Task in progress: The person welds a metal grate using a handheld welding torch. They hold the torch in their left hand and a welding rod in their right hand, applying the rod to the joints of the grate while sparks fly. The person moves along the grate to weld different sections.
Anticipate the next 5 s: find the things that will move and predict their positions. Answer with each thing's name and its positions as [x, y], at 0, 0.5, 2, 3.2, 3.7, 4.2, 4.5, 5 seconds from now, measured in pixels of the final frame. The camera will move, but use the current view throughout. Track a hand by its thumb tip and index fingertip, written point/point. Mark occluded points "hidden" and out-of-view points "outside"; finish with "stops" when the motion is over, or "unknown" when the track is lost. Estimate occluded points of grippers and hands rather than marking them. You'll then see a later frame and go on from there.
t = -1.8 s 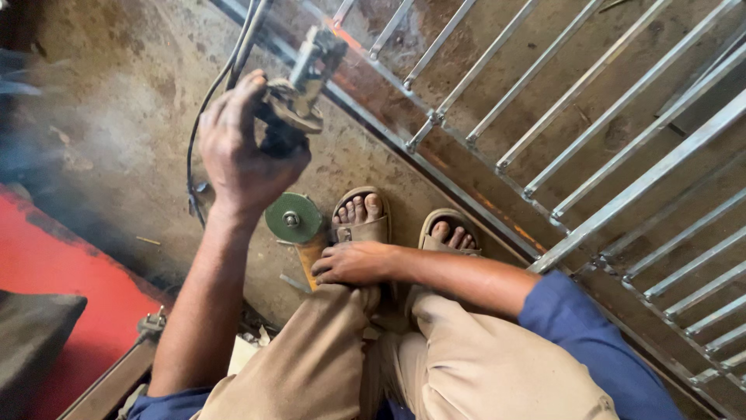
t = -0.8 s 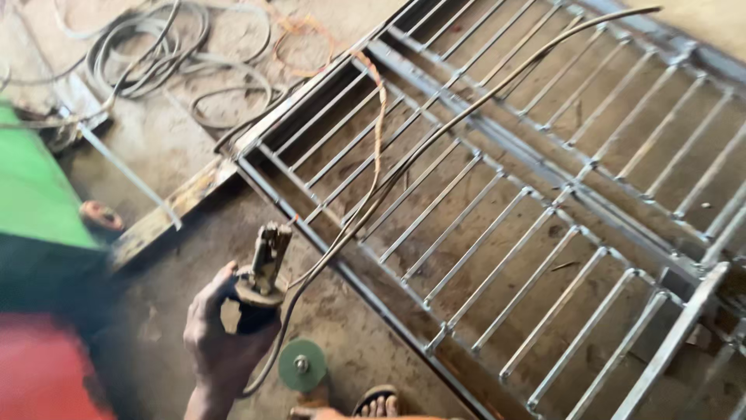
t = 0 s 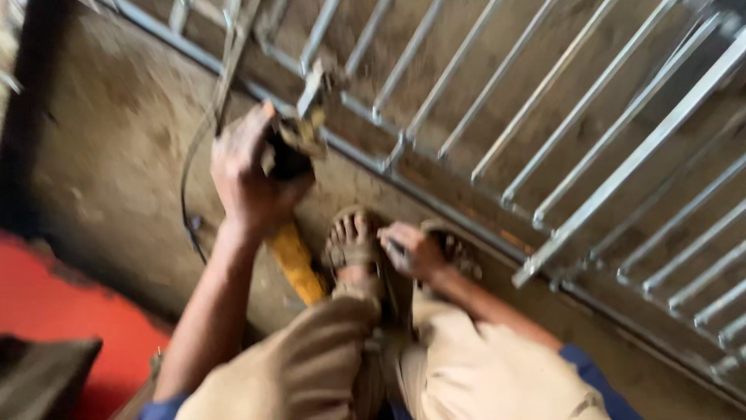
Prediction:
welding torch (electrode holder with black handle): [297, 131] [300, 141] [305, 150] [319, 162] [331, 161] [336, 165] [341, 161] [346, 179]
thick grey welding cable: [237, 52] [230, 113] [248, 45] [249, 51] [258, 35] [261, 39] [261, 33] [248, 92]
left hand: [301, 168]/[270, 111] [302, 164]/[270, 118] [310, 168]/[288, 149] [319, 180]/[303, 142] [324, 172]/[315, 131] [337, 185]/[318, 136] [337, 184]/[319, 140] [338, 201]/[333, 150]

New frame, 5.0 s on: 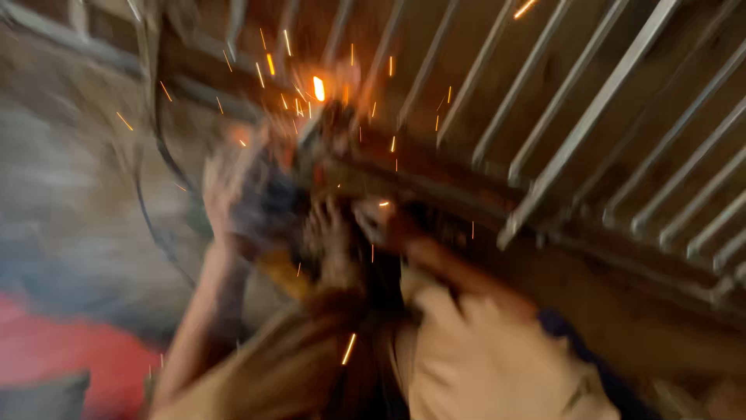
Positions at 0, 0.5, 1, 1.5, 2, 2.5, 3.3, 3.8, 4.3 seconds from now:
welding torch (electrode holder with black handle): [291, 169] [308, 165] [310, 166] [318, 162] [322, 157] [317, 161] [309, 169] [312, 169] [311, 151]
thick grey welding cable: [154, 93] [178, 156] [163, 98] [162, 69] [165, 55] [163, 75] [161, 106] [160, 83] [160, 71]
left hand: [289, 195]/[268, 141] [303, 185]/[282, 138] [314, 185]/[287, 140] [310, 192]/[286, 143] [313, 187]/[292, 138] [304, 179]/[291, 140] [310, 197]/[287, 141] [314, 190]/[295, 146] [307, 191]/[284, 140]

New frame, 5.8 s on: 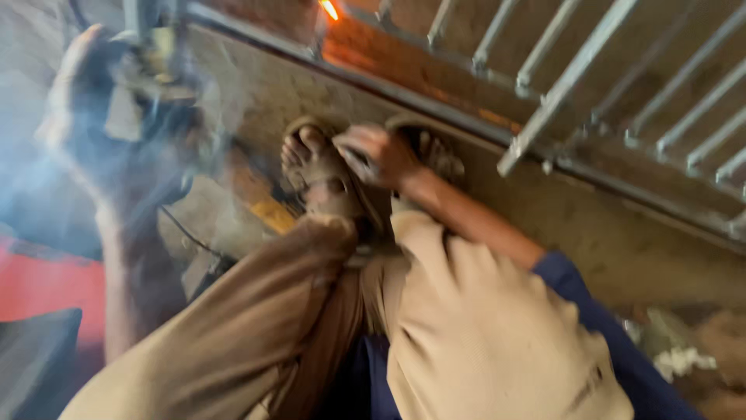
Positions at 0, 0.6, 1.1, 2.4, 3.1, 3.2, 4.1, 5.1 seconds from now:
welding torch (electrode holder with black handle): [157, 82] outside outside outside outside outside outside outside
left hand: [207, 123]/[138, 56] [7, 73]/outside outside outside outside outside outside outside
right hand: [351, 173]/[346, 164] outside outside outside outside outside outside outside

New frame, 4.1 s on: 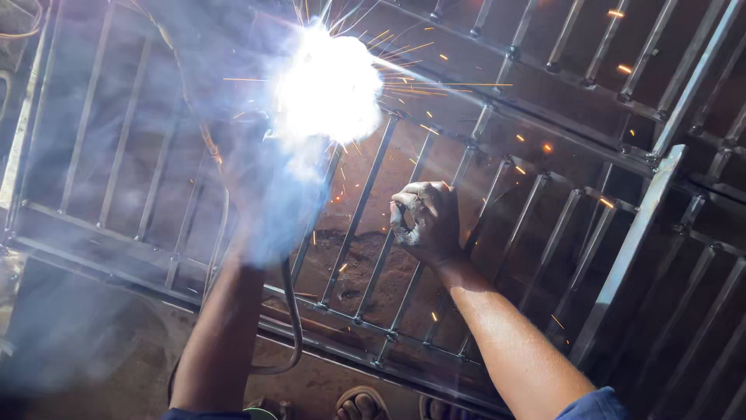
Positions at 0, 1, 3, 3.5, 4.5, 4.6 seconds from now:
welding torch (electrode holder with black handle): [286, 146] [293, 135] hidden outside outside outside
long welding rod: hidden hidden hidden hidden [452, 402] outside
thick grey welding cable: [221, 239] [223, 239] [248, 324] [230, 373] [221, 402] outside
left hand: [304, 154]/[278, 119] [308, 146]/[281, 120] [276, 414]/[236, 407] outside outside outside
right hand: [393, 204]/[395, 200] [398, 201]/[400, 197] outside outside [436, 406]/[406, 379] outside

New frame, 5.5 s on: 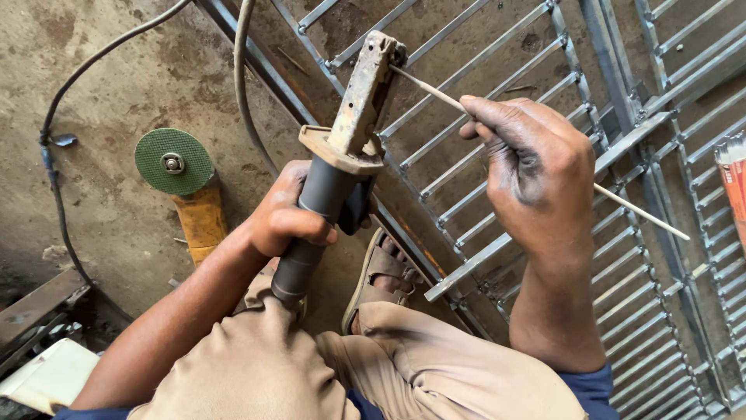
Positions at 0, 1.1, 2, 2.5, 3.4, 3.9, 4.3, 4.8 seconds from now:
welding torch (electrode holder with black handle): [340, 157] [358, 165] [453, 127] [569, 169] [220, 69] outside outside outside
long welding rod: [541, 153] [510, 176] [585, 64] outside outside outside outside outside
thick grey welding cable: [241, 76] [237, 95] [223, 59] [265, 1] outside outside outside outside
left hand: [325, 234]/[355, 207] [346, 220]/[352, 154] [406, 148]/[368, 89] outside [298, 120]/[239, 42] outside outside outside
right hand: [484, 125]/[464, 100] [474, 150]/[463, 129] [395, 223]/[410, 184] [450, 245]/[483, 187] [292, 200]/[292, 102] outside outside outside

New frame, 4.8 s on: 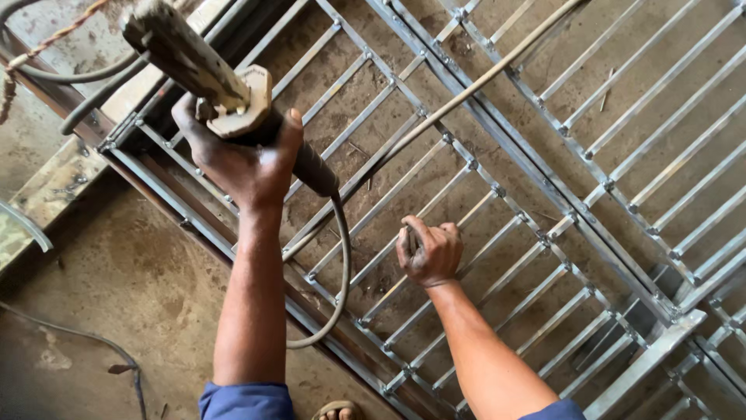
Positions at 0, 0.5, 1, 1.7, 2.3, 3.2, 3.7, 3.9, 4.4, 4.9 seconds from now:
welding torch (electrode holder with black handle): [245, 111] [278, 140] [286, 146] [286, 148] [289, 143] [279, 145] [364, 115] [302, 127] [237, 143] [282, 130]
long welding rod: [211, 117] [254, 24] [279, 13] [271, 16] [276, 8] [266, 13] outside [258, 20] hidden hidden
thick grey welding cable: [420, 128] [421, 126] [445, 108] [451, 104] [461, 98] [461, 96] [461, 97] [461, 98] [425, 125] [432, 121]
left hand: [285, 117]/[210, 88] [316, 147]/[246, 119] [322, 153]/[256, 119] [326, 155]/[259, 122] [323, 149]/[258, 117] [312, 146]/[247, 120] [369, 129]/[319, 97] [334, 125]/[277, 104] [279, 153]/[200, 128] [324, 138]/[254, 116]

